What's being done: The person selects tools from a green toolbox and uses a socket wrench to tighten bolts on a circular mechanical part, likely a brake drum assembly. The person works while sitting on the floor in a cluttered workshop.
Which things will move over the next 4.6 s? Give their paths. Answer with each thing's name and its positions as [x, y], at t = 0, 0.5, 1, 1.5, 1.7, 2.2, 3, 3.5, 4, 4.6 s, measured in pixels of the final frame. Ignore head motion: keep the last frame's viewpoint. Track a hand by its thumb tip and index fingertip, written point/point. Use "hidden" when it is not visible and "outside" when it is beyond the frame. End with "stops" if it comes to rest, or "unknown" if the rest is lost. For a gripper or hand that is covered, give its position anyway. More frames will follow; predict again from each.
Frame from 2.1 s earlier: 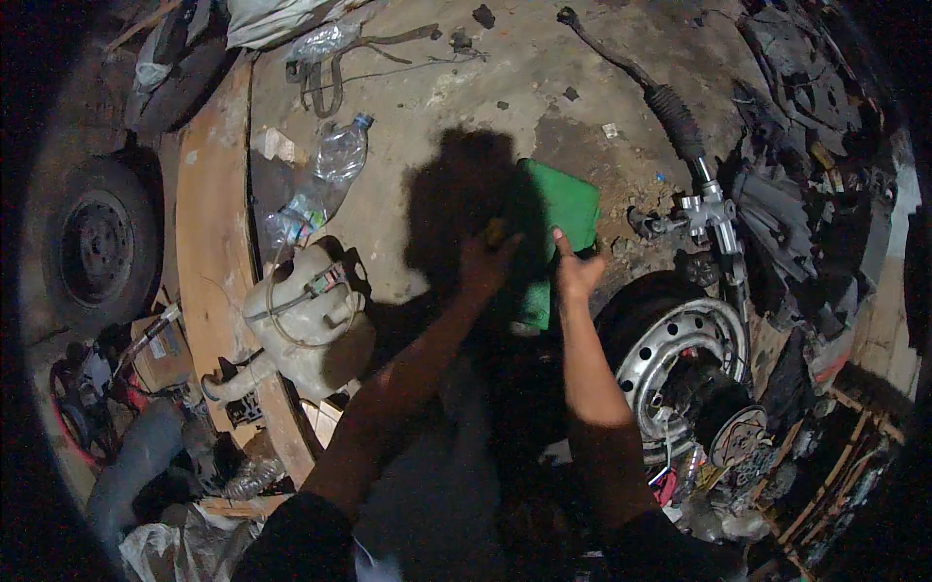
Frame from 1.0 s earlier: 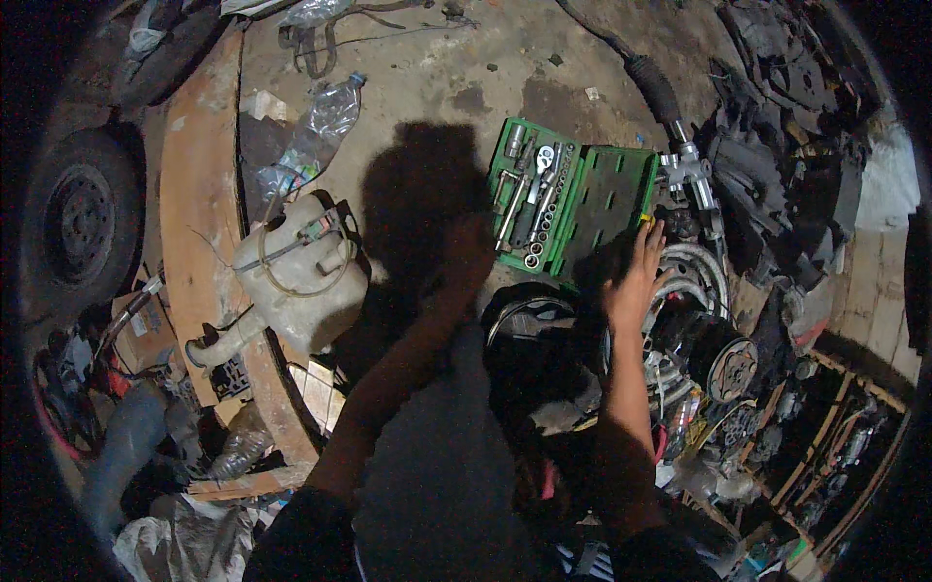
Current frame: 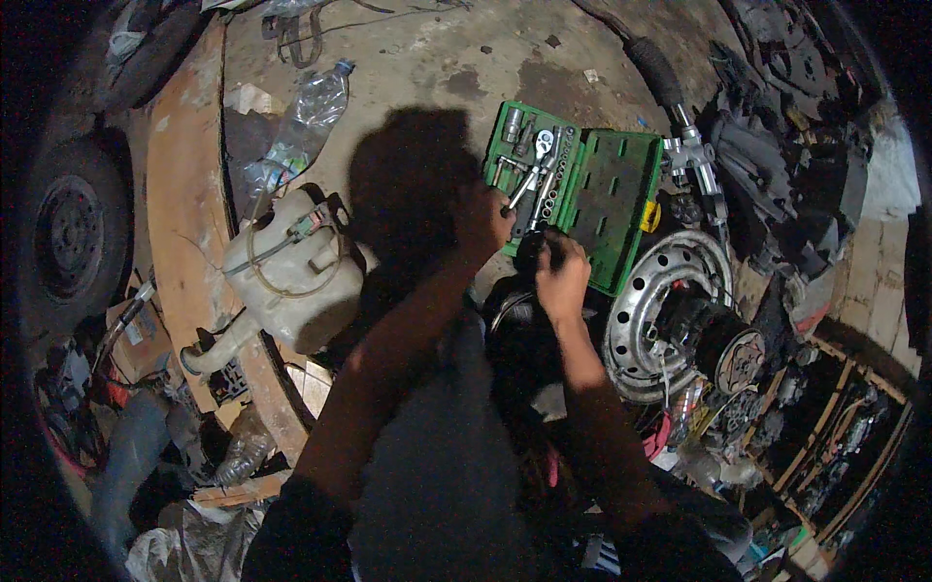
short chrome socket: hidden hidden hidden hidden hidden hidden [547, 164] [544, 166] [581, 194] [674, 278]
left hand: [511, 216]/[501, 202] [499, 213]/[495, 198] [498, 226]/[499, 210] [524, 233]/[539, 208] [524, 227]/[544, 198] [538, 203]/[557, 172] [525, 183]/[529, 162] [507, 174]/[510, 160] [561, 186]/[563, 181] [642, 272]/[648, 258]
right hand: [548, 251]/[550, 237] [535, 262]/[541, 238] [548, 240]/[554, 228] [534, 241]/[549, 214] [527, 241]/[552, 208] [530, 246]/[553, 209] [559, 188]/[570, 174] [540, 179]/[557, 172] [576, 202]/[589, 198] [660, 303]/[707, 275]

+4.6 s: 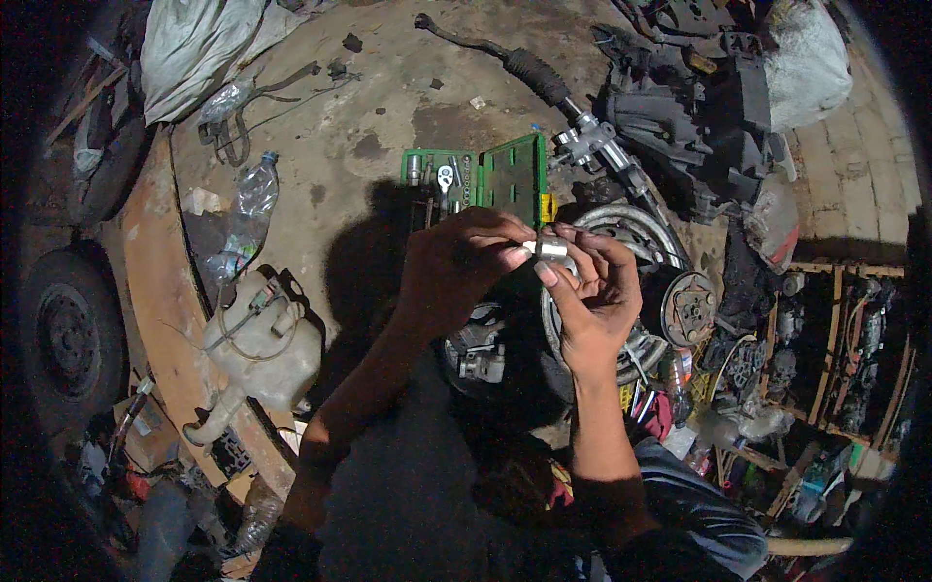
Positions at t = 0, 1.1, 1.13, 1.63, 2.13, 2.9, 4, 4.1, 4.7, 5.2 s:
short chrome socket: [550, 249] [560, 245] [560, 245] [558, 247] [554, 242] [545, 235] [526, 288] [512, 296] [492, 216] [473, 206]
left hand: [518, 254]/[520, 239] [522, 263]/[523, 249] [522, 263]/[523, 249] [523, 259]/[522, 251] [520, 246]/[517, 229] [513, 238]/[503, 225] [509, 296]/[505, 283] [496, 305]/[494, 292] [433, 259]/[432, 237] [441, 264]/[439, 236]
right hand: [543, 275]/[583, 234] [553, 270]/[574, 246] [553, 271]/[575, 247] [550, 271]/[573, 260] [562, 257]/[567, 235] [560, 252]/[556, 234] [530, 285]/[535, 290] [512, 300]/[522, 300] [495, 218]/[497, 206] [479, 212]/[475, 199]

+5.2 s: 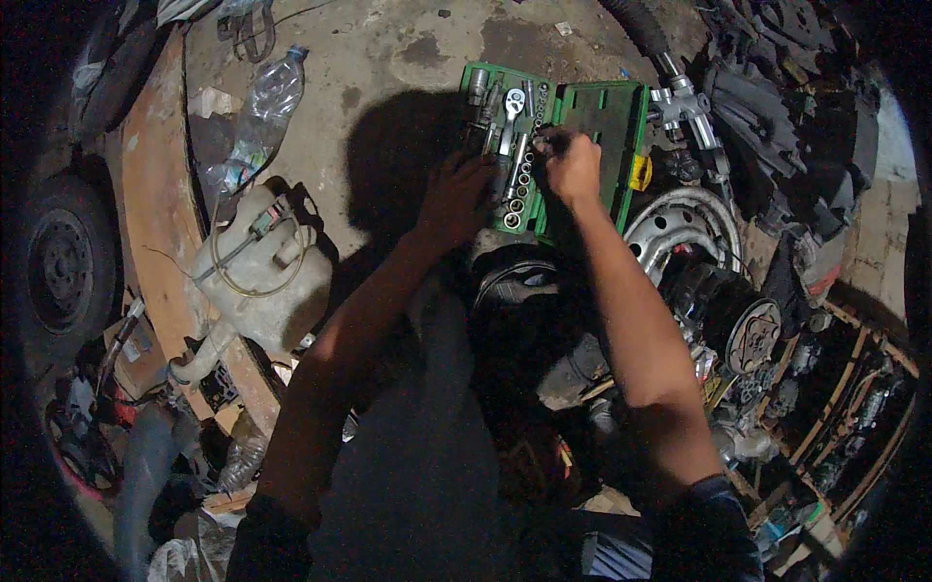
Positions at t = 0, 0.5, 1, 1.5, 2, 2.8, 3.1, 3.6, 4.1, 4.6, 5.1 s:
short chrome socket: hidden hidden [531, 156] [531, 158] [530, 160] [619, 251] [723, 347] [778, 449] [724, 351] [733, 344] [731, 337]
left hand: [489, 202]/[493, 168] [493, 201]/[498, 168] [492, 200]/[496, 169] [492, 197]/[494, 169] [492, 200]/[496, 168] [506, 219]/[507, 187] [583, 217]/[610, 181] [815, 478]/[835, 437] [682, 376]/[706, 355] [690, 365]/[713, 341] [698, 359]/[719, 334]
right hand: [545, 151]/[544, 135] [543, 153]/[542, 137] [529, 178]/[540, 171] [521, 178]/[535, 175] [524, 164]/[543, 159] [639, 255]/[624, 237] [738, 362]/[735, 313] [790, 459]/[790, 430] [722, 358]/[730, 351] [728, 346]/[736, 341] [721, 339]/[731, 336]

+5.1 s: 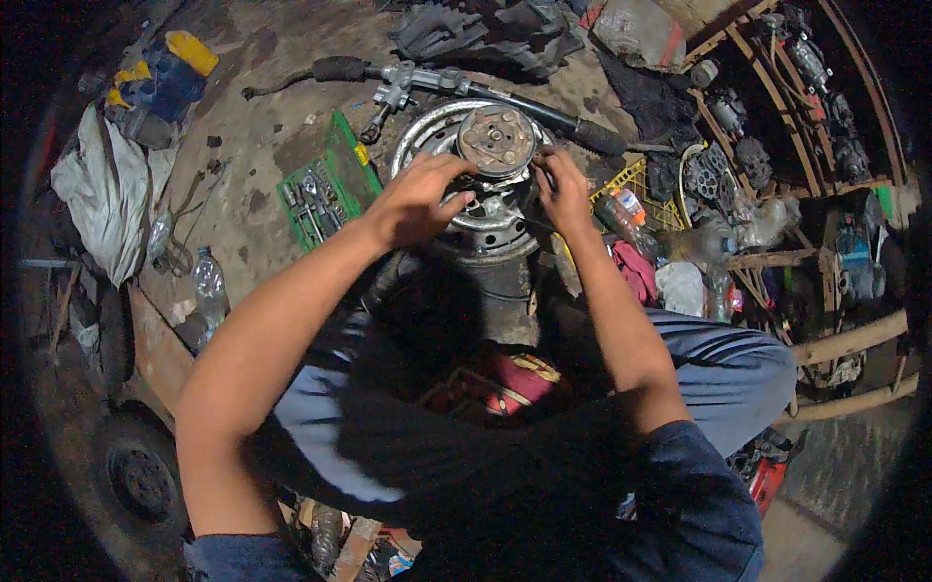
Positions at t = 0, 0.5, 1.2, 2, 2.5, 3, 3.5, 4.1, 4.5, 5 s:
short chrome socket: [540, 157] [535, 154] [536, 159] [534, 156] [533, 137] [365, 219] [348, 205] [351, 199] [350, 210] [350, 208]
left hand: [468, 196]/[470, 167] [464, 194]/[463, 166] [459, 193]/[460, 166] [456, 194]/[456, 168] [352, 127]/[351, 107] [263, 220]/[283, 235] [318, 224]/[327, 218] [321, 231]/[331, 230] [320, 229]/[327, 227] [331, 242]/[321, 233]
right hand: [538, 168]/[539, 157] [534, 159]/[543, 146] [538, 160]/[541, 148] [537, 160]/[540, 145] [530, 136]/[538, 123] [366, 222]/[367, 211] [350, 197]/[347, 193] [354, 190]/[349, 188] [353, 206]/[356, 213] [353, 210]/[354, 202]

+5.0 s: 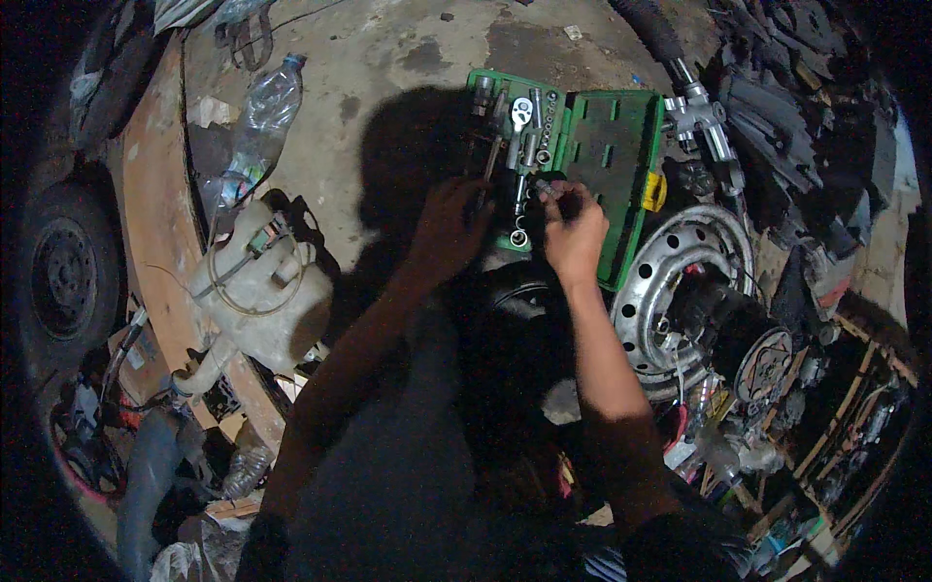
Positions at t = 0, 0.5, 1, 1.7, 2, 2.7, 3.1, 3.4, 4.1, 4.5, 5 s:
short chrome socket: [545, 191] [547, 177] [569, 185] [634, 212] [819, 504] [816, 538] [816, 521] [806, 449] hidden hidden hidden
short chrome extension bar: [530, 151] [530, 151] [547, 158] [588, 175] [826, 473] [814, 528] [823, 500] [813, 409] [736, 354] [729, 351] [733, 345]
left hand: [489, 207]/[483, 183] [478, 208]/[471, 174] [465, 212]/[464, 181] [538, 217]/[545, 163] [800, 534]/[836, 469] [786, 564]/[812, 547] [809, 535]/[831, 518] [819, 512]/[838, 480] [831, 417]/[839, 381] [840, 421]/[847, 381] [846, 439]/[853, 393]
right hand: [548, 198]/[555, 190] [549, 181]/[560, 174] [514, 145]/[533, 138] [624, 234]/[636, 200] [798, 509]/[837, 494] [800, 547]/[830, 519] [808, 525]/[831, 495] [815, 459]/[824, 436] [737, 358]/[747, 352] stops

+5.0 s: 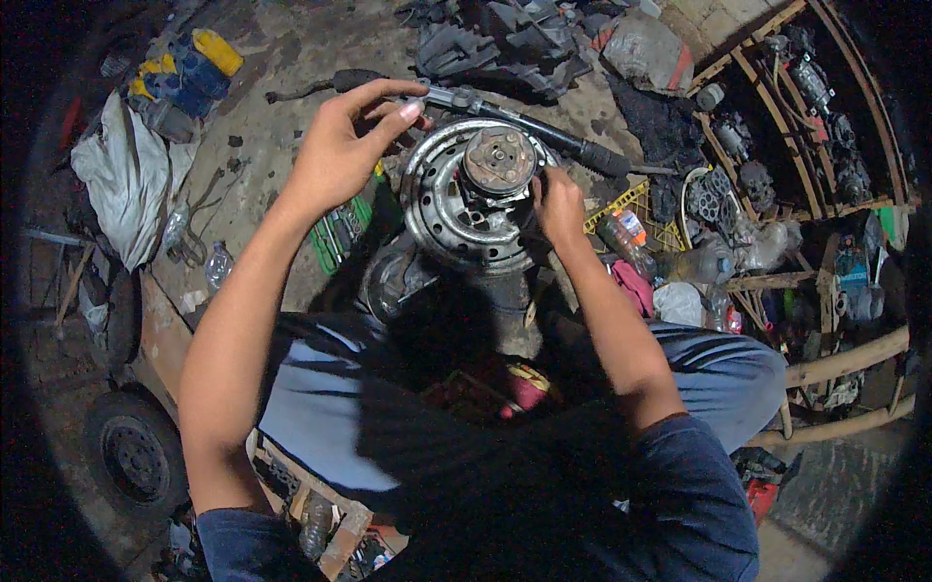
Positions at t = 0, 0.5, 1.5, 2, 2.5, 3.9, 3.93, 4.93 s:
short chrome extension bar: [539, 178] [552, 181] [560, 193] [539, 193] [543, 180] hidden hidden hidden
left hand: [416, 107]/[427, 93] [410, 103]/[422, 90] [405, 97]/[415, 84] [397, 96]/[406, 81] [377, 103]/[392, 85] [209, 237]/[218, 231] [225, 240]/[232, 234] [347, 245]/[339, 237]
right hand: [539, 181]/[544, 174] [546, 177]/[551, 161] [550, 193]/[557, 185] [530, 196]/[535, 182] [530, 194]/[538, 185] [332, 152]/[342, 136] [335, 159]/[344, 145] [375, 226]/[375, 216]

